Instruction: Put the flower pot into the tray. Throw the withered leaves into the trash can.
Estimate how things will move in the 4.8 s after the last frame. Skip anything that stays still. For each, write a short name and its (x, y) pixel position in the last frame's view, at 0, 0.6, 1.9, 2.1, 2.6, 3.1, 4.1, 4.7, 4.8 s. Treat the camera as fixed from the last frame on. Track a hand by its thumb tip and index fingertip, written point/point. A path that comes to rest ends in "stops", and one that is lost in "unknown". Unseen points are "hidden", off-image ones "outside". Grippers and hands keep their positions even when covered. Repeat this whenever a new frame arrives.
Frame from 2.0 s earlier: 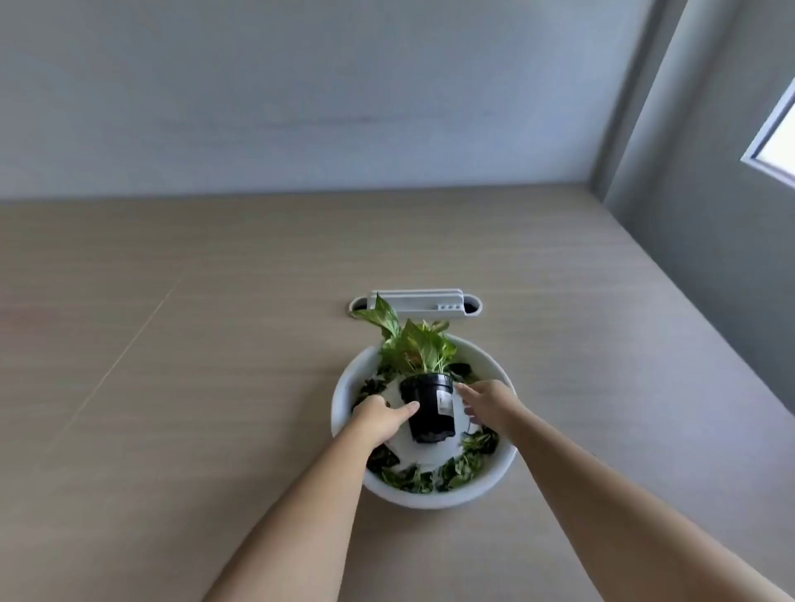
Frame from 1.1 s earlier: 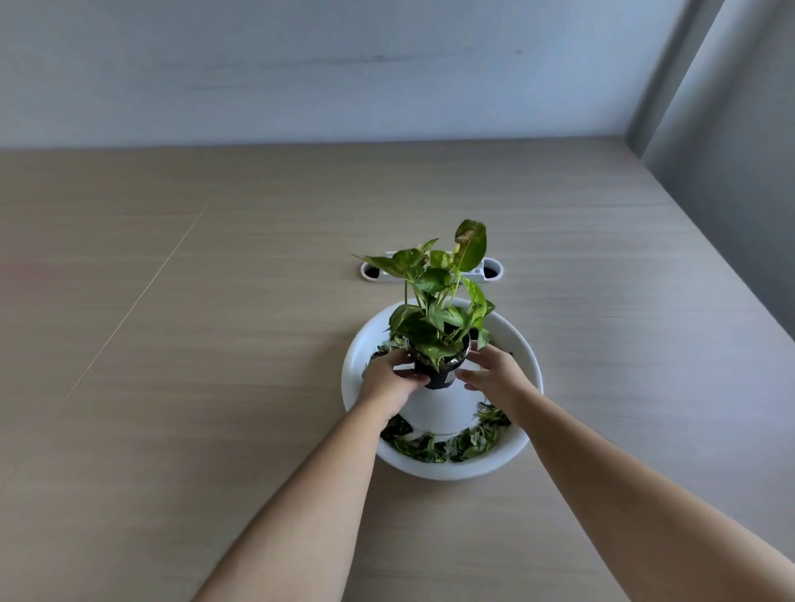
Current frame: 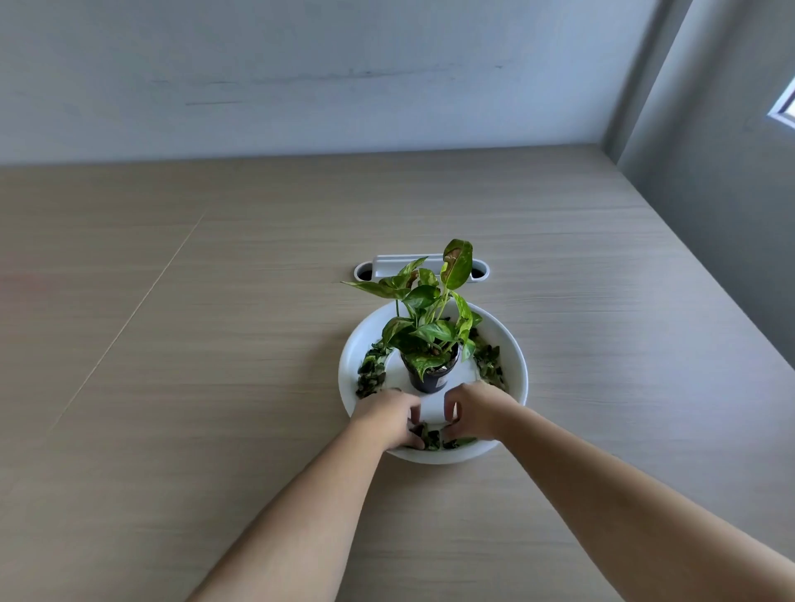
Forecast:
bunch of withered leaves: (414, 433) (402, 408) outside outside hidden hidden hidden hidden hidden
bunch of withered leaves: (455, 434) (461, 392) outside outside hidden hidden hidden hidden hidden
bunch of withered leaves: (432, 441) (432, 441) (432, 441) (432, 441) (432, 441) (432, 441) (432, 438) (415, 400) (429, 403)
bunch of withered leaves: (493, 376) (493, 376) (493, 376) (493, 376) (493, 376) (493, 376) (472, 416) (495, 392) (503, 389)
left hand: (423, 445)/(415, 421) (414, 401)/(413, 396) outside outside outside outside (422, 435)/(439, 440) (415, 406)/(415, 398) (429, 411)/(430, 401)
right hand: (443, 438)/(450, 420) (462, 400)/(460, 394) outside outside outside outside (480, 419)/(469, 414) (495, 392)/(495, 385) (506, 388)/(509, 383)

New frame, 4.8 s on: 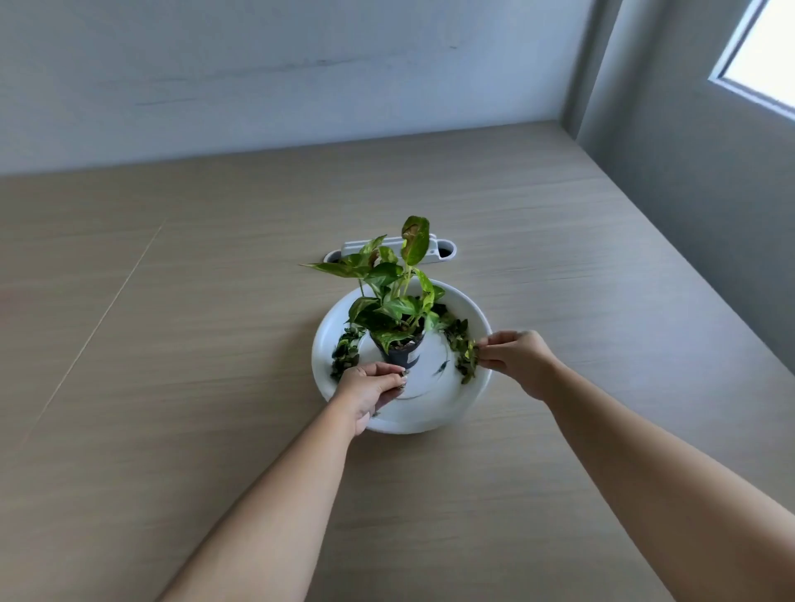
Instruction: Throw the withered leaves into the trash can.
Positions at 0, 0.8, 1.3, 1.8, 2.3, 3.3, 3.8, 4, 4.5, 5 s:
bunch of withered leaves: (402, 376) outside outside hidden hidden hidden hidden hidden hidden hidden
bunch of withered leaves: (472, 356) outside outside hidden hidden hidden hidden hidden hidden hidden
bunch of withered leaves: (358, 381) (358, 381) (358, 381) (358, 381) (358, 381) (369, 392) (377, 397) (371, 387) (357, 381) (372, 387)
bunch of withered leaves: (458, 338) (458, 338) (458, 338) (458, 338) (458, 338) (458, 338) (458, 357) (462, 362) (456, 361) (482, 347)
left hand: (403, 384)/(403, 374) outside outside outside outside (380, 415)/(391, 374) (372, 403)/(382, 404) (378, 395)/(383, 395) (363, 376)/(357, 367) (378, 386)/(371, 378)
right hand: (475, 355)/(478, 349) outside outside outside outside (447, 373)/(437, 362) (461, 348)/(447, 350) (474, 349)/(463, 356) (468, 365)/(459, 374) (480, 359)/(484, 351)

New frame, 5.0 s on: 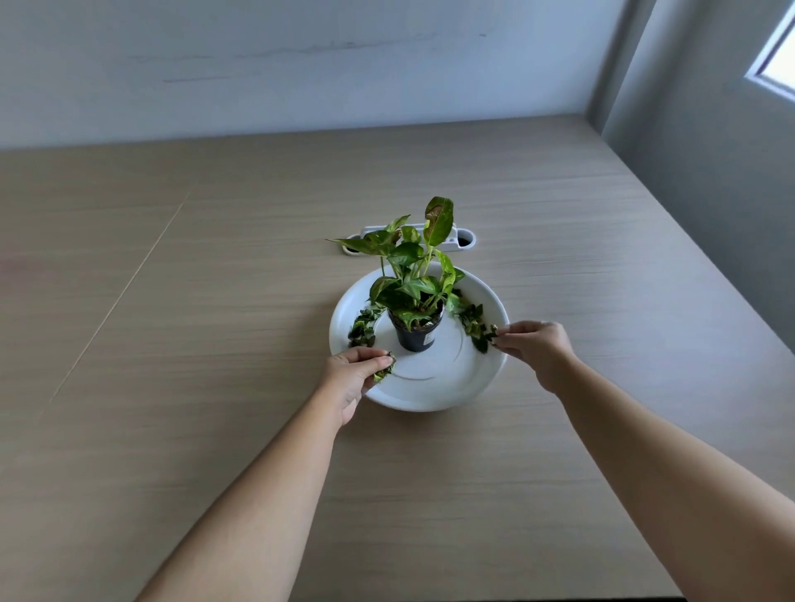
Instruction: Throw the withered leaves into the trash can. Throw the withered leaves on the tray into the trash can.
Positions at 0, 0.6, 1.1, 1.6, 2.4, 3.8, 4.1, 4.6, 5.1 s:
bunch of withered leaves: (385, 366) outside outside outside hidden hidden hidden hidden hidden
bunch of withered leaves: (494, 334) outside outside outside hidden hidden hidden hidden hidden
small withered leaf piece: hidden (552, 402) (552, 402) (552, 402) (552, 402) (552, 402) (552, 402) (546, 404) (542, 363)
left hand: (391, 365)/(385, 357) outside outside outside outside (752, 547)/(739, 509) (521, 425)/(514, 401) (355, 386)/(366, 374) (374, 411)/(382, 375)
right hand: (492, 344)/(497, 337) outside outside outside outside outside (637, 437)/(623, 431) (554, 404)/(543, 408) (549, 370)/(535, 367)

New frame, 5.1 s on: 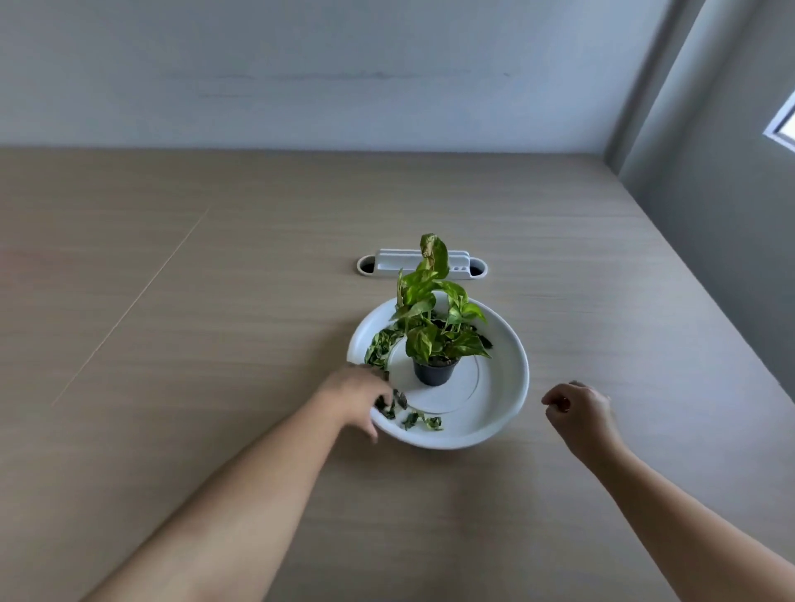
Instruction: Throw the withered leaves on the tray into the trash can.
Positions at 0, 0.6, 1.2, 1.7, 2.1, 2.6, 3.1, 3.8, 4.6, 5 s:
small withered leaf piece: (550, 402) (515, 399) hidden hidden hidden hidden hidden hidden hidden hidden
bunch of withered leaves: hidden (430, 417) (438, 412) (438, 414) (417, 392) (634, 466) outside outside hidden hidden
bunch of withered leaves: (424, 422) (424, 422) (484, 393) (484, 388) (494, 377) (756, 497) outside outside hidden hidden
left hand: (378, 436)/(388, 400) (401, 437)/(403, 414) (445, 420)/(436, 389) (420, 408)/(435, 409) (421, 394)/(418, 383) (641, 468)/(643, 461) outside outside outside (543, 452)/(545, 464)
right hand: (557, 410)/(543, 406) (520, 404)/(507, 400) (488, 397)/(485, 383) (498, 393)/(485, 397) (494, 380)/(494, 373) (725, 489)/(733, 484) outside outside outside (684, 482)/(677, 484)

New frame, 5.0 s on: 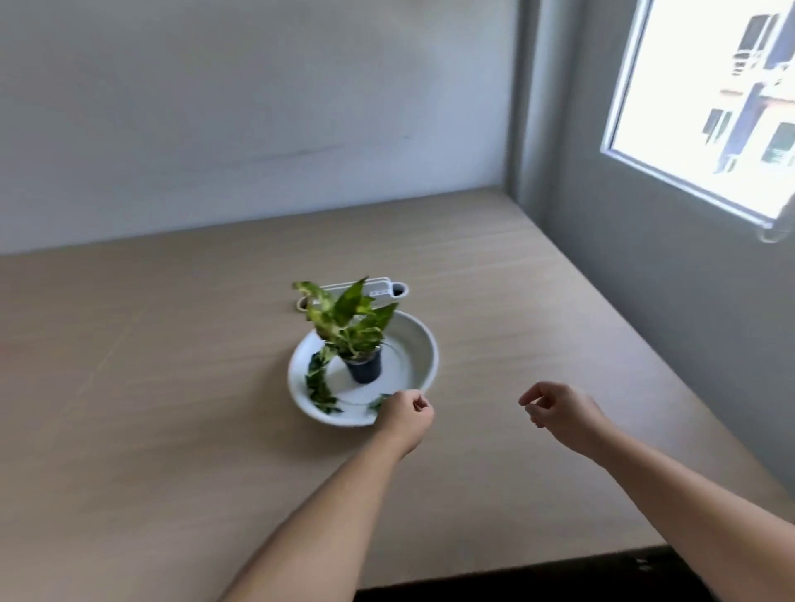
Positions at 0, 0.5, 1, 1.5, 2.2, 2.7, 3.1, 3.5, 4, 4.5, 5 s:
small withered leaf piece: (404, 434) (404, 434) (444, 418) (360, 398) hidden hidden hidden hidden hidden hidden hidden
bunch of withered leaves: (379, 402) (379, 402) (378, 409) (299, 386) (275, 396) (306, 390) (485, 409) outside outside hidden hidden
bunch of withered leaves: hidden hidden hidden (322, 400) (327, 405) (353, 382) (557, 418) outside outside hidden hidden
left hand: (427, 410)/(431, 419) (368, 409)/(383, 388) (368, 400)/(381, 404) (305, 389)/(303, 381) (278, 398)/(274, 390) (310, 393)/(304, 383) (488, 412)/(486, 408) outside outside outside (734, 488)/(732, 477)
right hand: (532, 409)/(523, 411) (414, 442)/(396, 425) (448, 419)/(438, 419) (363, 395)/(354, 396) (339, 401)/(333, 404) (359, 383)/(358, 378) (561, 423)/(558, 415) outside outside outside outside

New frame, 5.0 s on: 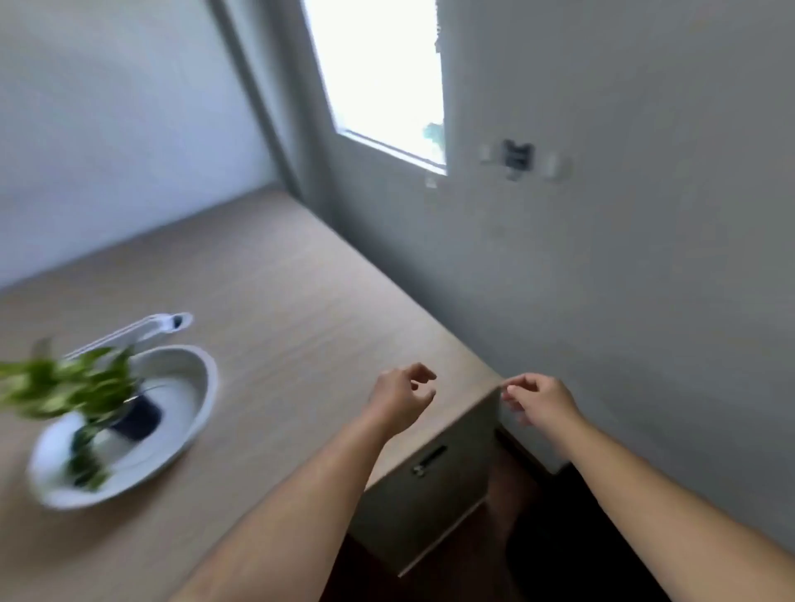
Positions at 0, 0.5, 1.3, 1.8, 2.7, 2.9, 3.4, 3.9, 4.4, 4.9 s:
round white tray: (127, 431) (127, 431) (117, 427) (122, 428) (109, 432) (109, 432) (109, 432) (109, 432) hidden hidden
bunch of withered leaves: hidden hidden hidden (122, 473) (133, 469) (131, 474) (71, 465) (217, 400) (570, 432) (589, 504)
bunch of withered leaves: hidden hidden (116, 470) (116, 470) (156, 451) (163, 452) (137, 418) (271, 378) (661, 482) outside
left hand: (435, 387)/(439, 380) (79, 504)/(88, 491) (93, 493)/(106, 464) (117, 496)/(122, 470) (110, 474)/(131, 462) (111, 476)/(135, 469) (72, 466)/(62, 461) (219, 397)/(212, 393) (567, 430)/(568, 423) (583, 506)/(585, 501)
right hand: (513, 393)/(503, 394) (202, 446)/(186, 451) (176, 453)/(164, 429) (192, 427)/(174, 413) (166, 453)/(161, 446) (177, 439)/(171, 450) (152, 419)/(149, 414) (286, 380)/(282, 374) (661, 495)/(664, 486) outside

